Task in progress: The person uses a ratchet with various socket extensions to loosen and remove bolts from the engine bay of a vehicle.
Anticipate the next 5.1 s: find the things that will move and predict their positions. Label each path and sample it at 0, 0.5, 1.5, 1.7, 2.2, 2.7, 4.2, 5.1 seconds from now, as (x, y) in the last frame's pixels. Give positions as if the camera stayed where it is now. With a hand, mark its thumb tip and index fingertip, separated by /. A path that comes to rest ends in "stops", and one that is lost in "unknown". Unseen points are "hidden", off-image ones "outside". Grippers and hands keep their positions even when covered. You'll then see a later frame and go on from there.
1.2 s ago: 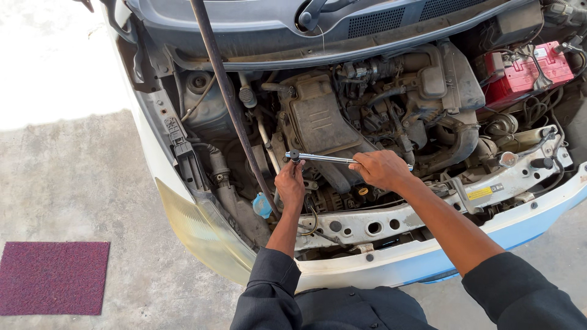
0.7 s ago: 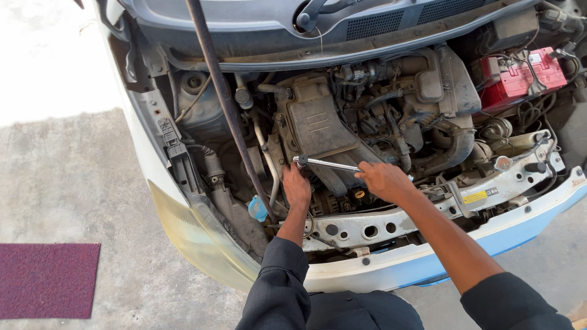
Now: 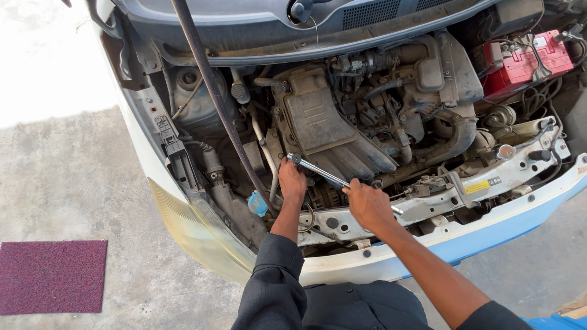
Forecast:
chrome ratchet wrench with socket extension: (338, 182) (332, 171) (327, 164) (315, 190) (335, 169) (334, 160) (331, 169) (340, 161)
left hand: (299, 167)/(296, 162) (299, 165)/(294, 162) (294, 156)/(293, 153) (303, 161)/(292, 150) (298, 155)/(297, 158) (298, 154)/(300, 154) (293, 148)/(295, 154) (295, 145)/(299, 148)
right hand: (346, 189)/(356, 194) (341, 178)/(360, 186) (337, 182)/(348, 178) (321, 220)/(326, 219) (351, 181)/(352, 175) (355, 166)/(354, 163) (346, 177)/(354, 172) (354, 171)/(365, 165)

